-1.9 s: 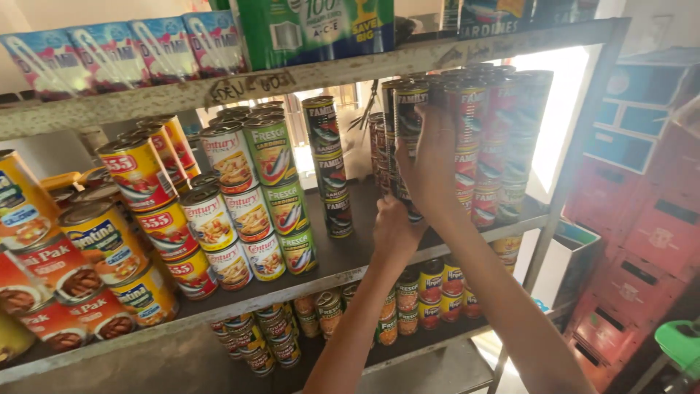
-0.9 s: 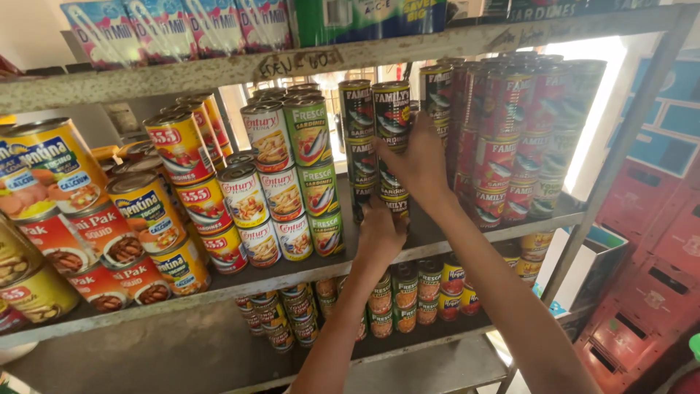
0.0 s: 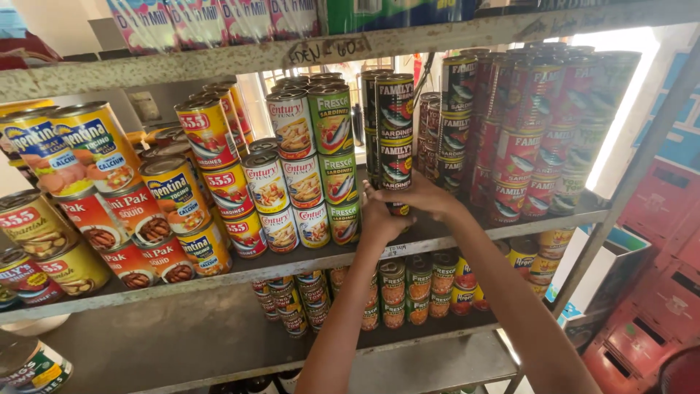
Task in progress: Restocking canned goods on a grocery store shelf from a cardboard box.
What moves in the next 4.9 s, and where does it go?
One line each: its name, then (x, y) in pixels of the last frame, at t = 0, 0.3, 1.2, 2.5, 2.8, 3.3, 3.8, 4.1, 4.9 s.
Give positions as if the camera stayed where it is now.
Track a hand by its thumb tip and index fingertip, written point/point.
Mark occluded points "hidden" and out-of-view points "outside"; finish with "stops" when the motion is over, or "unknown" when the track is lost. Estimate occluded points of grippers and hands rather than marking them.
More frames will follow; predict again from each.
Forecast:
stack of three black Family's sardine cans: (396, 148) (393, 143) (396, 148) (424, 135) (424, 135) (424, 135) (424, 135) (424, 135) hidden
black Family's sardine can: (459, 83) (459, 83) (459, 83) (465, 87) (458, 91) (442, 100) (400, 104) (384, 107) (382, 101)
black Family's sardine can: (455, 134) (455, 134) (455, 134) (458, 135) (453, 141) (440, 155) (401, 165) (386, 166) (382, 161)
black Family's sardine can: (450, 174) (450, 174) (450, 174) (454, 173) (451, 178) (439, 198) (405, 210) (391, 210) (382, 205)
left hand: (415, 218)/(389, 180) (413, 219)/(377, 182) (404, 213)/(364, 181) (455, 177)/(436, 166) (457, 184)/(431, 167) (442, 210)/(422, 188) (413, 218)/(385, 198) (403, 220)/(378, 198) (436, 144)/(442, 158)
right hand: (376, 197)/(375, 175) (391, 215)/(385, 188) (395, 217)/(382, 184) (465, 194)/(467, 169) (469, 194)/(468, 169) (448, 214)/(443, 193) (413, 225)/(412, 206) (400, 225)/(402, 208) (447, 139)/(457, 107)

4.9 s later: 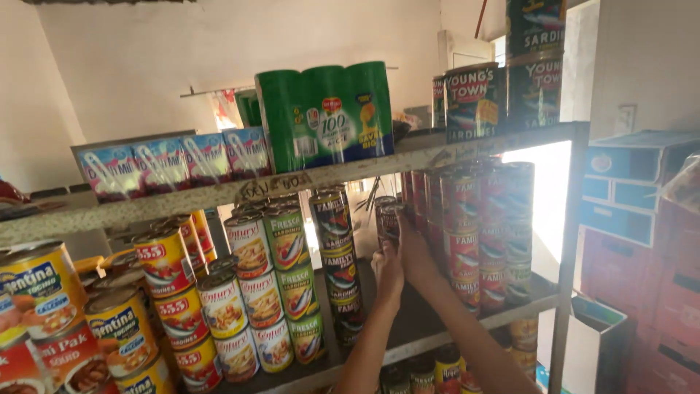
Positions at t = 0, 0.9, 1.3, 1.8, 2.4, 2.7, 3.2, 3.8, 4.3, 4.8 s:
small red Young's Town can: (389, 221) (380, 286) outside outside outside outside outside outside stops
left hand: (389, 242)/(398, 253) (397, 306)/(367, 269) outside outside outside outside outside outside (396, 283)/(402, 280) (396, 254)/(386, 255)
right hand: (398, 237)/(401, 208) (412, 286)/(414, 268) outside outside outside outside outside outside (403, 284)/(402, 277) (402, 249)/(403, 229)

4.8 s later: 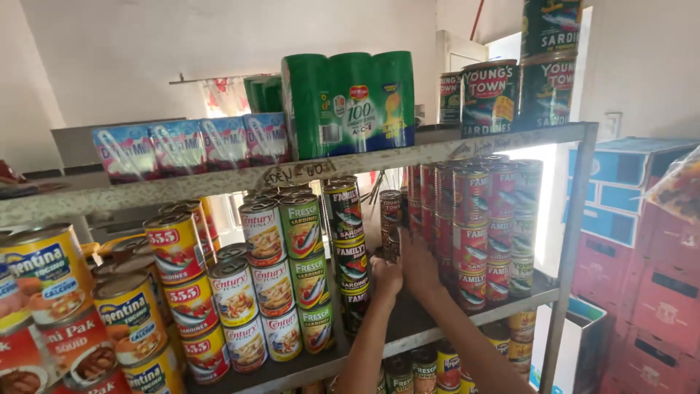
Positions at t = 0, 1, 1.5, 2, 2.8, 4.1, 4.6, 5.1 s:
small red Young's Town can: (394, 247) (420, 287) outside outside outside stops
small red Young's Town can: (392, 208) (392, 208) (392, 208) hidden hidden (390, 220) (385, 320) outside
left hand: (394, 258)/(384, 259) (406, 293)/(402, 269) outside outside outside (370, 223)/(385, 214) (399, 353)/(370, 299) outside
right hand: (404, 251)/(405, 233) (415, 300)/(423, 272) outside outside outside (386, 227)/(394, 221) (400, 330)/(401, 323) outside

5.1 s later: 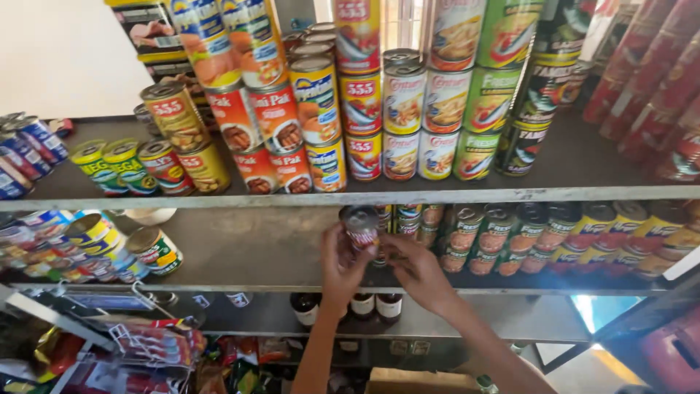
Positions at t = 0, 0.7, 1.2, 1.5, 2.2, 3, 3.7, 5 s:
small red Young's Town can: (360, 228) (342, 215) stops
small red Young's Town can: (575, 84) (575, 84) (575, 84) (575, 84) (577, 70) (624, 144) (355, 258) (357, 260)
left hand: (372, 248)/(350, 224) (345, 216)/(335, 206) (374, 269)/(344, 242) (544, 219)/(527, 202) (565, 87)/(551, 75) (603, 173)/(612, 115) (360, 274)/(348, 248) (343, 258)/(338, 236)
right hand: (396, 268)/(385, 236) (364, 261)/(352, 220) (401, 271)/(386, 256) (562, 219)/(551, 201) (568, 81)/(582, 67) (631, 150)/(662, 124) (377, 272)/(368, 256) (349, 275)/(365, 249)

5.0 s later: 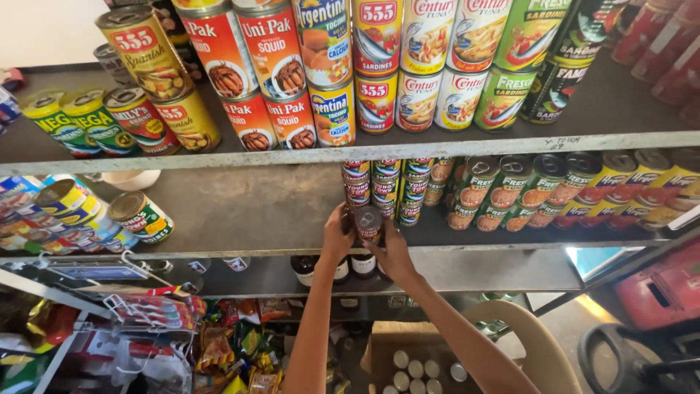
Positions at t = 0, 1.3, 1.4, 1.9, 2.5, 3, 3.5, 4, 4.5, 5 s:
black Family's sardine can: outside outside outside outside outside outside (655, 103) (410, 219) (325, 230) (333, 223)
left hand: (355, 223)/(349, 200) (371, 243)/(358, 228) (371, 242)/(360, 229) (612, 125)/(625, 88) outside (678, 19)/outside outside (442, 243)/(411, 210) (325, 245)/(314, 218) (328, 237)/(313, 211)
right hand: (364, 241)/(380, 214) (379, 251)/(387, 230) (397, 245)/(401, 228) (697, 77)/(690, 72) outside outside (654, 143)/(693, 92) (457, 255)/(444, 219) (342, 258)/(336, 236) (350, 252)/(348, 229)

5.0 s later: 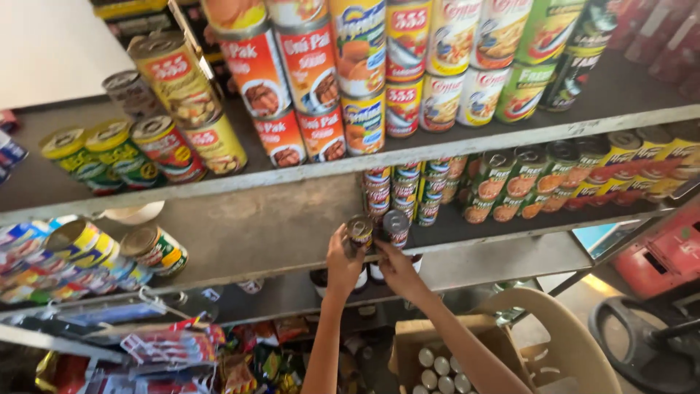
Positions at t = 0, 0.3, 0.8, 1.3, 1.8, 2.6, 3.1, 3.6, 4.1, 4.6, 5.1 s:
black Family's sardine can: (596, 22) (596, 22) (596, 22) outside (534, 184) (352, 215) stops
black Family's sardine can: (569, 79) (569, 79) (569, 79) (569, 79) (569, 79) (569, 79) (569, 79) (569, 79) (569, 79) (588, 69) (477, 205)
left hand: (363, 247)/(345, 223) (362, 247)/(346, 225) (624, 121)/(619, 85) outside (542, 212)/(527, 157) (346, 227)/(337, 202) (358, 244)/(338, 224) (349, 243)/(325, 225) (624, 124)/(610, 83) (633, 114)/(591, 63) (482, 233)/(457, 193)
right hand: (382, 259)/(377, 237) (381, 271)/(373, 243) (657, 67)/(656, 53) (648, 23)/outside (513, 209)/(545, 157) (351, 236)/(364, 204) (353, 239)/(362, 213) (371, 241)/(371, 214) (665, 71)/(672, 54) (588, 102)/(601, 72) (468, 231)/(501, 185)

